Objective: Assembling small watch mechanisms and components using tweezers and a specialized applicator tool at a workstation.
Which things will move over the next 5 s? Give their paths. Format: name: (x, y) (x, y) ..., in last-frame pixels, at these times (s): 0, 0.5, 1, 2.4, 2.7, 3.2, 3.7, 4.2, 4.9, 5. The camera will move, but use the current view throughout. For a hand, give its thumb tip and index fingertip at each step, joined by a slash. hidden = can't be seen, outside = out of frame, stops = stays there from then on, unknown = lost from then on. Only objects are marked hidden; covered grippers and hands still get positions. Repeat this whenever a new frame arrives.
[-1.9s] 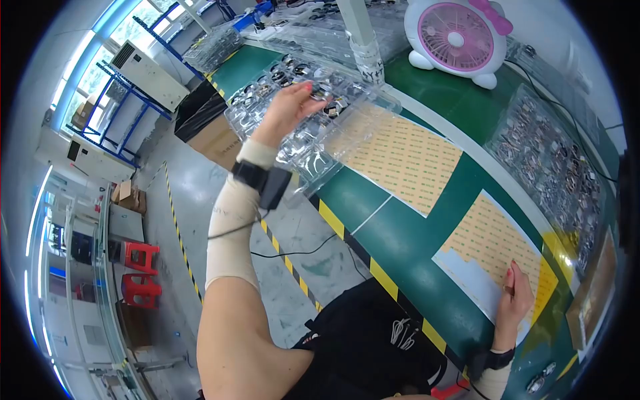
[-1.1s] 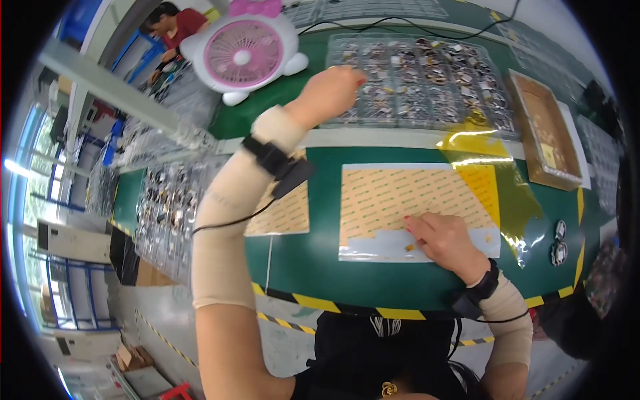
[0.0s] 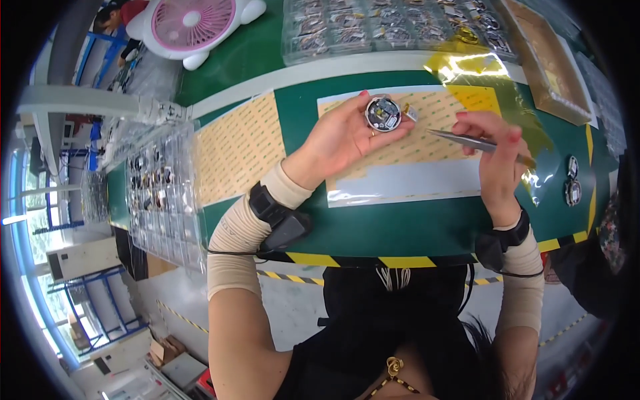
metal tweezers: (478, 143) (433, 159) (436, 150) (446, 140) (446, 141) (426, 177) (415, 178) (437, 157) (453, 121) (453, 118)
left hand: (369, 97)/(395, 103) (362, 105)/(390, 105) (363, 107)/(383, 100) (363, 109)/(390, 96) (366, 110)/(396, 104) (363, 107)/(391, 98) (361, 106)/(391, 97) (353, 97)/(382, 95) (365, 106)/(389, 102) (366, 106)/(391, 102)
right hand: (479, 136)/(456, 127) (418, 158)/(411, 143) (423, 149)/(415, 134) (434, 136)/(422, 123) (434, 137)/(420, 124) (414, 170)/(409, 155) (414, 184)/(396, 167) (421, 161)/(410, 148) (440, 122)/(429, 115) (444, 115)/(433, 109)

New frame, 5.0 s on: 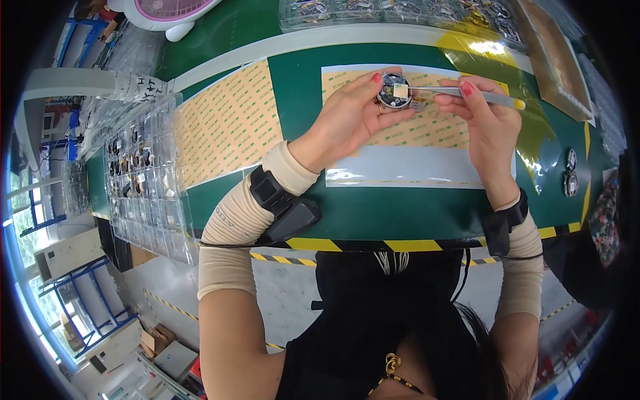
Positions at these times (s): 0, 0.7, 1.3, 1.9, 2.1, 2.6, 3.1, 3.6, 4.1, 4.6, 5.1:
round watch mechanism: (393, 91) (385, 86) (391, 96) (397, 110) (397, 113) (398, 103) (405, 112) (398, 103) (396, 102) (408, 108) (413, 117)
metal tweezers: (470, 95) (464, 128) (455, 135) (460, 124) (463, 123) (569, 85) (440, 126) (446, 144) (438, 141) (448, 120) hidden
left hand: (375, 74)/(400, 73) (383, 89)/(391, 78) (382, 86)/(405, 85) (390, 81)/(414, 101) (392, 82)/(415, 105) (385, 84)/(415, 90) (399, 99)/(413, 92) (395, 94)/(404, 87) (392, 96)/(399, 80) (406, 108)/(418, 87) (412, 99)/(433, 93)
right hand: (461, 91)/(448, 83) (454, 127)/(451, 113) (438, 132)/(436, 119) (449, 123)/(438, 112) (451, 120)/(437, 110) (564, 75)/(562, 60) (438, 119)/(420, 89) (437, 116)/(429, 95) (425, 119)/(416, 99) (422, 112)/(420, 92) (425, 118)/(427, 104)

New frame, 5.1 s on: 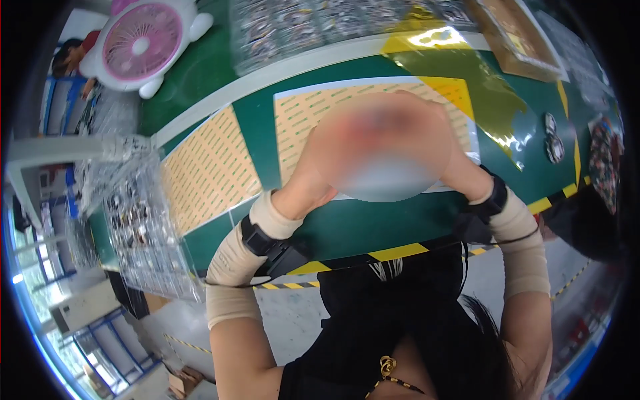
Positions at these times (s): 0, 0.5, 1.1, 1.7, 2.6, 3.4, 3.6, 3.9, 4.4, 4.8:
round watch mechanism: (356, 136) (360, 145) (420, 145) (547, 124) (567, 134) stops
round watch mechanism: hidden hidden hidden hidden outside (355, 110) (354, 116) (351, 119) (339, 132) (351, 138)
metal tweezers: hidden hidden hidden hidden hidden hidden (458, 65) (450, 65) (451, 100) (449, 138)
left hand: (352, 119)/(376, 105) (337, 157)/(351, 127) (373, 154)/(378, 127) (378, 161)/(390, 144) (388, 163)/(401, 146) (355, 104)/(366, 102) (358, 113)/(366, 110) (355, 120)/(365, 115) (343, 127)/(355, 124) (355, 132)/(364, 125)
right hand: (373, 132)/(371, 118) (366, 151)/(373, 135) (435, 152)/(438, 141) (544, 130)/(551, 122) (407, 8)/(416, 6) (450, 112)/(448, 98) (455, 78)/(453, 69) (442, 69)/(446, 66) (475, 39)/(465, 48) (450, 89)/(428, 111)

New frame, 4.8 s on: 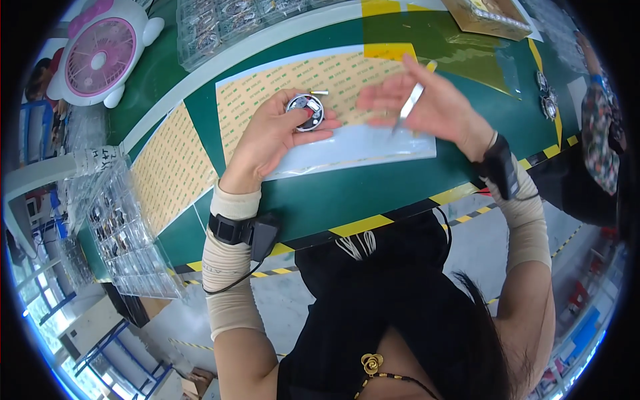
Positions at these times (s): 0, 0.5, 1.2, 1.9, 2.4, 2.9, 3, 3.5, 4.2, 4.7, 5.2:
round watch mechanism: (305, 112) (298, 105) (295, 102) (301, 104) (301, 102) (290, 94) (278, 91) (265, 87) (277, 84) (287, 92) (288, 92)
metal tweezers: (411, 101) (390, 94) (421, 123) (446, 65) (463, 13) (381, 71) (377, 79) (315, 120) (328, 116) (345, 71) (343, 78)
left hand: (308, 105)/(319, 97) (297, 104)/(307, 89) (294, 103)/(304, 86) (301, 105)/(308, 91) (294, 101)/(303, 88) (266, 81)/(296, 74) (253, 77)/(282, 70) (243, 82)/(267, 70) (252, 80)/(278, 67) (261, 84)/(286, 72) (286, 97)/(298, 79)
right hand: (408, 50)/(383, 74) (391, 94)/(384, 86) (433, 107)/(421, 101) (417, 128)/(409, 119) outside (382, 52)/(369, 68) (383, 52)/(372, 70) (312, 106)/(303, 116) (324, 106)/(315, 116) (349, 60)/(331, 63) (349, 78)/(335, 65)

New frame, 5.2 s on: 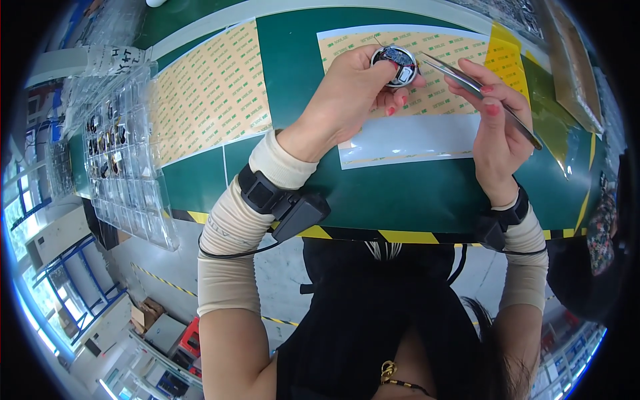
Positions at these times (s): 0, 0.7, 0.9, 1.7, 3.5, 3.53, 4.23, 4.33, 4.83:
round watch mechanism: (394, 66) (401, 80) (398, 78) (399, 80) (420, 87) (420, 89) (428, 92) (430, 97) (454, 93)
metal tweezers: (482, 96) (473, 102) (471, 109) (596, 94) (471, 96) (471, 94) (469, 86) (467, 91) hidden
left hand: (393, 71)/(409, 58) (387, 51)/(424, 66) (384, 51)/(420, 64) (388, 60)/(417, 61) (412, 93)/(418, 68) (414, 95)/(421, 70) (412, 74)/(437, 70) (413, 78)/(440, 76) (418, 81)/(438, 74)
right hand: (489, 101)/(480, 78) (463, 104)/(450, 91) (465, 106)/(452, 89) (598, 92)/(593, 77) (433, 99)/(436, 82) (433, 99)/(436, 82) (430, 95)/(443, 92) (431, 101)/(445, 97) (463, 96)/(470, 89)

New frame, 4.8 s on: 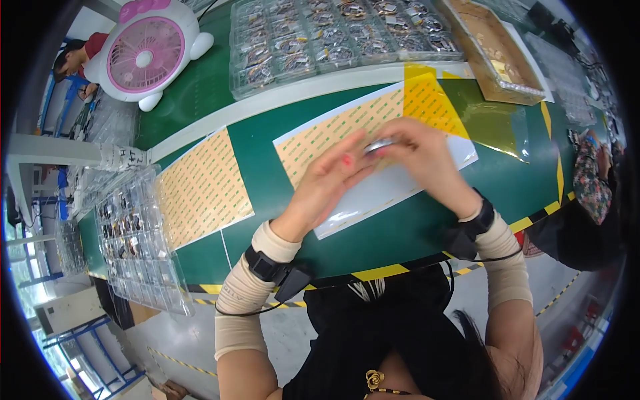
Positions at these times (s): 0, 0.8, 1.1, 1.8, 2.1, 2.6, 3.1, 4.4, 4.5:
round watch mechanism: (378, 146) (523, 137) stops
round watch mechanism: hidden hidden (406, 17) (346, 169) (315, 141) (318, 138) (323, 146) (328, 146) (329, 147)
metal tweezers: hidden hidden hidden (364, 169) (410, 143) (365, 180) (379, 147) (522, 69) (523, 71)
left hand: (344, 150)/(363, 136) (345, 150)/(354, 131) (342, 153)/(352, 133) (345, 155)/(361, 149) (311, 134)/(330, 132) (300, 129)/(325, 123) (323, 143)/(337, 131) (311, 137)/(337, 126) (313, 134)/(338, 124)
right hand: (389, 145)/(393, 137) (416, 26)/(411, 15) (400, 19)/(404, 11) (350, 165)/(332, 151) (386, 128)/(372, 128) (358, 177)/(351, 178) (367, 146)/(360, 139) (523, 59)/(517, 46) (518, 59)/(517, 54)

